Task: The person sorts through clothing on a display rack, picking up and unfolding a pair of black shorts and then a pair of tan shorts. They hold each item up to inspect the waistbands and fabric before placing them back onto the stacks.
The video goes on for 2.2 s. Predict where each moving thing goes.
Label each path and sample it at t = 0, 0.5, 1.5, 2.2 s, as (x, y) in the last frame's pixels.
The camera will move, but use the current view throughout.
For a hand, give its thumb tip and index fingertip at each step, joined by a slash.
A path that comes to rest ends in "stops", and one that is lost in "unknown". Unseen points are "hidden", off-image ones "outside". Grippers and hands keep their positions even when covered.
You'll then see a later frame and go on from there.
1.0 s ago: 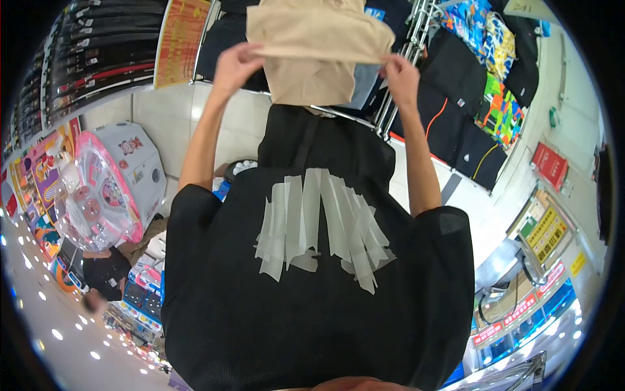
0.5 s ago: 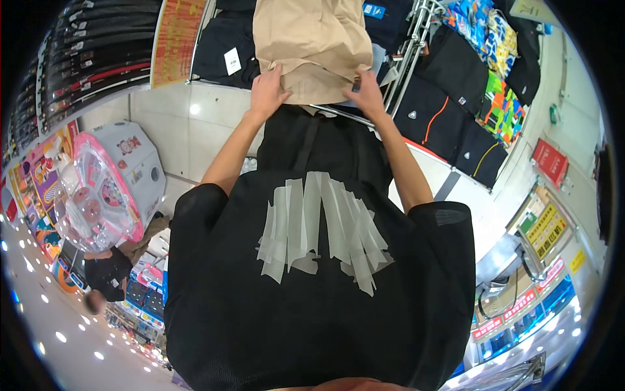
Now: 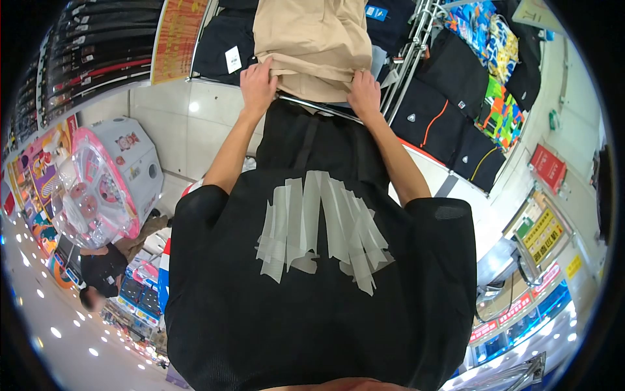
left hand: (273, 76)/(272, 57) (263, 86)/(257, 65) (262, 97)/(264, 78) (263, 89)/(264, 79)
right hand: (355, 88)/(358, 75) (374, 91)/(378, 81) (366, 76)/(364, 73) (362, 81)/(362, 74)

